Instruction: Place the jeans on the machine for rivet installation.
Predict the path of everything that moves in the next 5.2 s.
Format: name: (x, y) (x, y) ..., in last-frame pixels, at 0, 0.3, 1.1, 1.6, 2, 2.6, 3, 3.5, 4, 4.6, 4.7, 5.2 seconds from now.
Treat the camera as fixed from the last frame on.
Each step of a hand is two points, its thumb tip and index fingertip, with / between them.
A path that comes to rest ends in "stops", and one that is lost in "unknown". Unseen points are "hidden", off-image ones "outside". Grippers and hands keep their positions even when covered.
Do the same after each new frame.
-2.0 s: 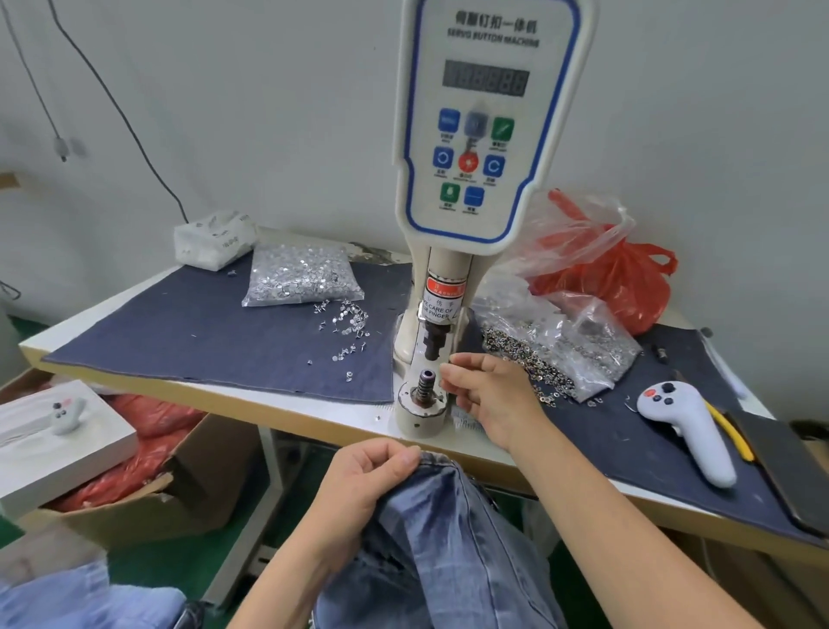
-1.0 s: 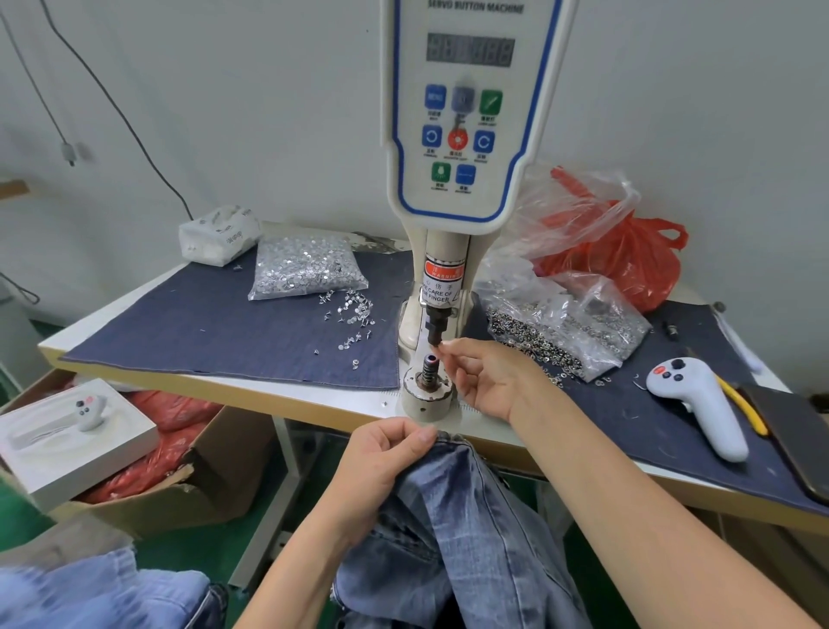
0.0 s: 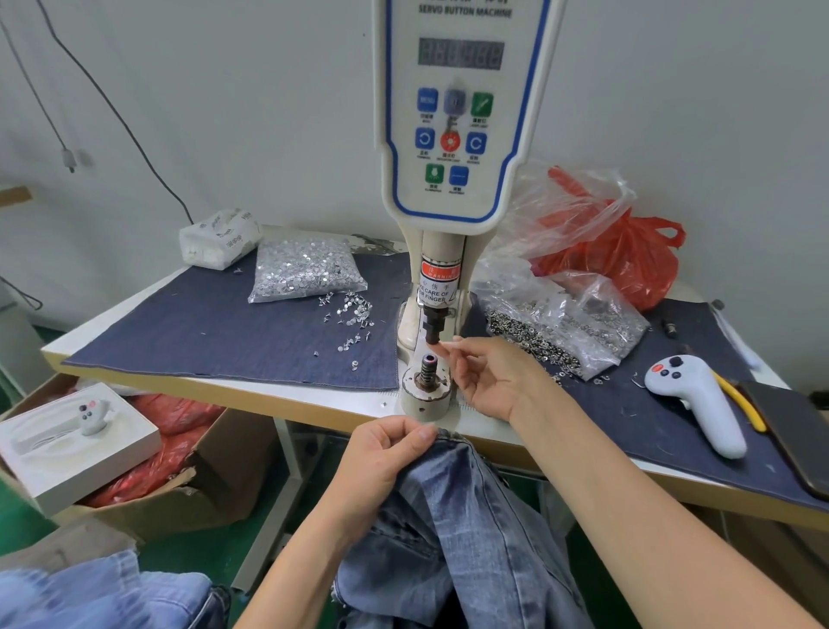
blue denim jeans with leopard-print trim: (456, 538) (455, 527) (462, 497) (462, 476) (465, 472) (461, 479) (464, 482) (465, 487) (469, 499) (472, 503) stops
small silver rivet backing: hidden hidden hidden hidden hidden hidden hidden (390, 306) (432, 352) stops
left hand: (438, 430)/(437, 450) (449, 411)/(453, 425) (452, 383)/(450, 394) (332, 315)/(353, 311) (352, 318)/(360, 319) (344, 313)/(359, 314) (353, 321)/(363, 323) (384, 301)/(389, 300) (428, 352)/(433, 353) (434, 348)/(429, 346) stops
right hand: (441, 349)/(441, 347) (450, 369)/(445, 395) (452, 391)/(464, 411) (450, 386)/(476, 413) (448, 388)/(474, 410) (447, 389)/(479, 413) (448, 389)/(478, 414) (446, 388)/(476, 414) (445, 389)/(465, 411) stops

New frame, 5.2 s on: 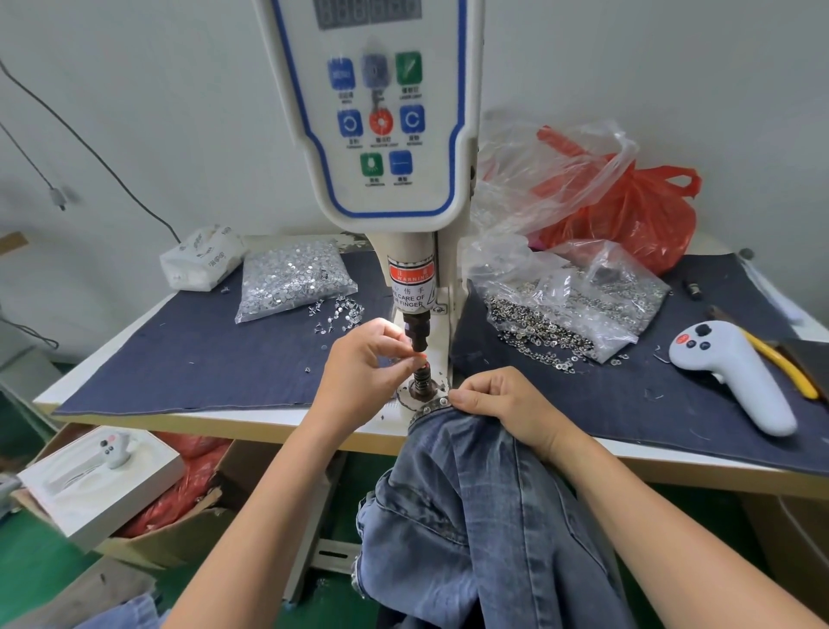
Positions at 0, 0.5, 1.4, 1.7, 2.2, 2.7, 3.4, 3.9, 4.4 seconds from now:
blue denim jeans with leopard-print trim: (482, 525) (481, 519) (443, 558) (452, 551) (453, 492) (451, 486) (450, 492) (453, 496) (453, 499)
left hand: (427, 354)/(422, 356) (392, 356)/(398, 357) (413, 387)/(408, 396) (413, 420)/(416, 434) (407, 371)/(408, 393) (408, 360)/(419, 379) (413, 358)/(426, 375) (411, 359)/(432, 374) (412, 357)/(431, 366)
right hand: (444, 395)/(463, 420) (445, 395)/(467, 421) (426, 397)/(399, 423) (468, 415)/(472, 424) (445, 373)/(446, 383) (446, 358)/(450, 371) (441, 359)/(440, 375) (441, 359)/(446, 383) (443, 358)/(447, 384)

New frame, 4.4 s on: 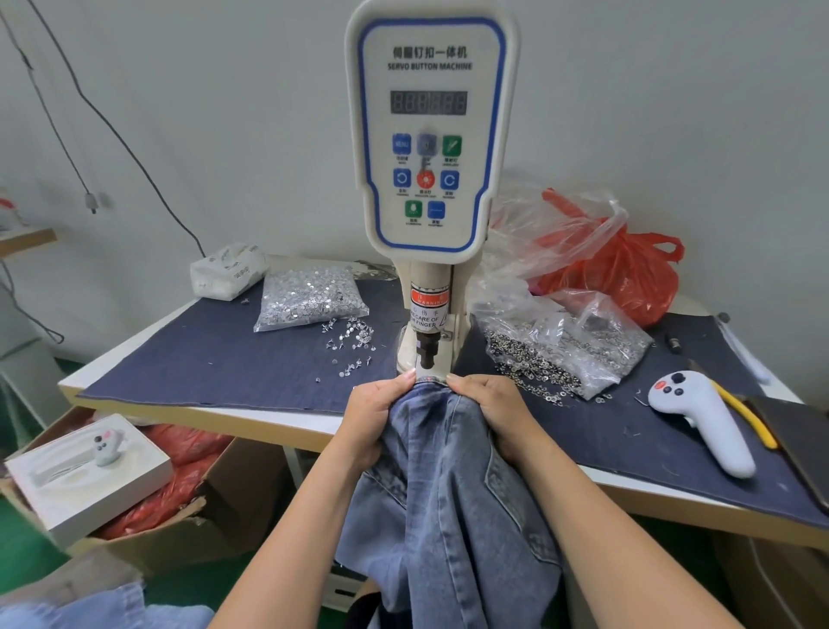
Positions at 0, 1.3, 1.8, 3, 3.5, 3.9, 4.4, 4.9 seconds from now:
blue denim jeans with leopard-print trim: (444, 508) (444, 507) (454, 525) (457, 524) (458, 528) (459, 531) (458, 535) (461, 539)
small dark metal rivet cap: hidden hidden hidden hidden hidden hidden (492, 343) (441, 373)
left hand: (418, 374)/(434, 385) (415, 379)/(424, 390) (429, 386)/(437, 412) (443, 438)/(434, 460) (444, 439)/(436, 463) (445, 440)/(436, 462) (448, 442)/(437, 466) (450, 446)/(442, 468)
right hand: (445, 379)/(448, 401) (445, 379)/(447, 400) (443, 396)/(450, 418) (542, 370)/(539, 385) (540, 372)/(523, 373) (532, 361)/(520, 366) (501, 337)/(495, 340) (437, 378)/(446, 372)

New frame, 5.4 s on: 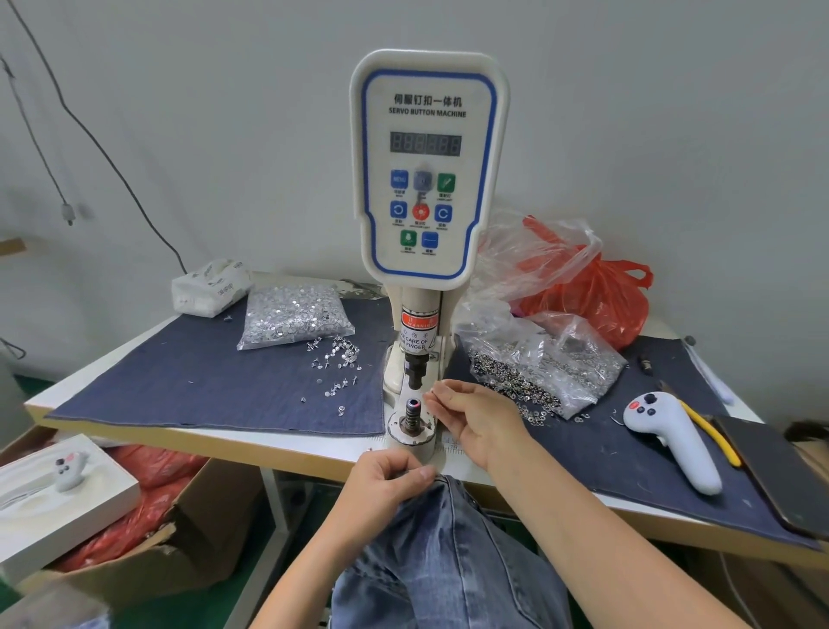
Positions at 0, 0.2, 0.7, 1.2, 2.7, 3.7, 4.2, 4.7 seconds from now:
blue denim jeans with leopard-print trim: (447, 563) (447, 564) (448, 566) (447, 566) (446, 535) (417, 475) (421, 495) (431, 502)
small silver rivet backing: hidden hidden hidden hidden hidden hidden (382, 369) (402, 394)
left hand: (435, 469)/(428, 490) (436, 470)/(429, 491) (437, 471)/(429, 492) (436, 472)/(430, 492) (442, 434)/(435, 459) (317, 380)/(322, 378) (379, 366)/(383, 369) (400, 396)/(398, 391)
right hand: (430, 396)/(435, 388) (423, 400)/(426, 390) (414, 396)/(415, 399) (416, 393)/(417, 398) (438, 437)/(430, 463) (420, 442)/(445, 463) stops

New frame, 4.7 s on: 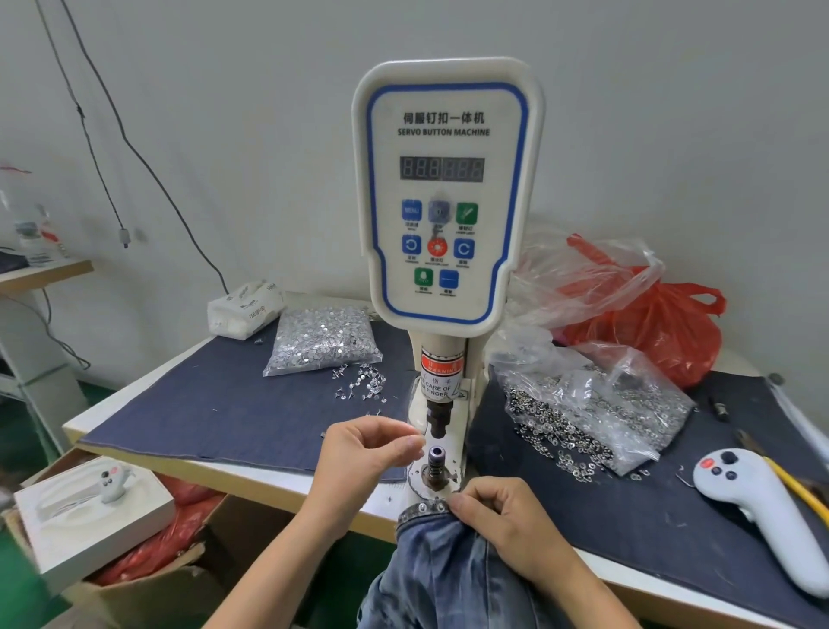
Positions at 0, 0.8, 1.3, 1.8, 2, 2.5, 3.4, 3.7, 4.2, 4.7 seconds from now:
blue denim jeans with leopard-print trim: (453, 577) (457, 584) (457, 585) (457, 587) (473, 604) outside (462, 566) (458, 556) (461, 546) (459, 554)
left hand: (422, 444)/(419, 439) (435, 445)/(434, 449) (443, 446)/(439, 451) (406, 432)/(414, 441) (466, 530)/(459, 506) (473, 521)/(466, 522) (439, 471)/(427, 495) (433, 455)/(420, 480) (421, 444)/(405, 474) (425, 449)/(404, 478)
right hand: (442, 496)/(469, 528) (444, 495)/(470, 529) (444, 496)/(468, 528) (445, 496)/(466, 526) (449, 503)/(460, 533) (474, 528)/(488, 543) (464, 484)/(469, 498) (448, 465)/(464, 482) (458, 448)/(470, 467) (458, 450)/(468, 484)

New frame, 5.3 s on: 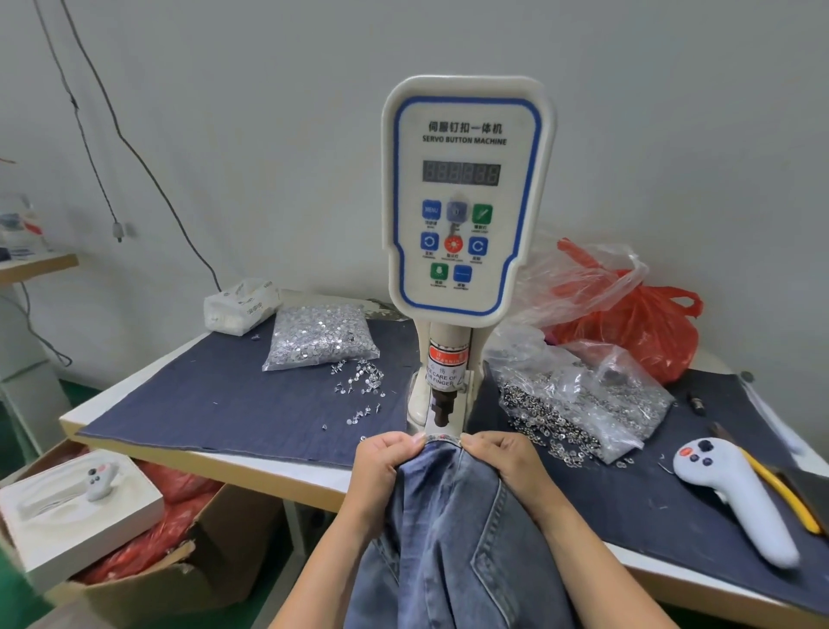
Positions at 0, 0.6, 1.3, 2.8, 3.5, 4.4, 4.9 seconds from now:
blue denim jeans with leopard-print trim: (460, 542) (460, 544) (457, 547) (455, 550) (483, 605) outside outside
left hand: (432, 442)/(416, 465) (428, 434)/(431, 457) (421, 435)/(411, 463) (420, 440)/(416, 466) (452, 471)/(435, 502) (341, 527)/(335, 539) (457, 599)/(445, 522)
right hand: (460, 436)/(458, 465) (465, 433)/(470, 460) (459, 437)/(459, 462) (460, 438)/(453, 451) (454, 493)/(450, 485) (541, 448)/(542, 480) (512, 511)/(509, 517)

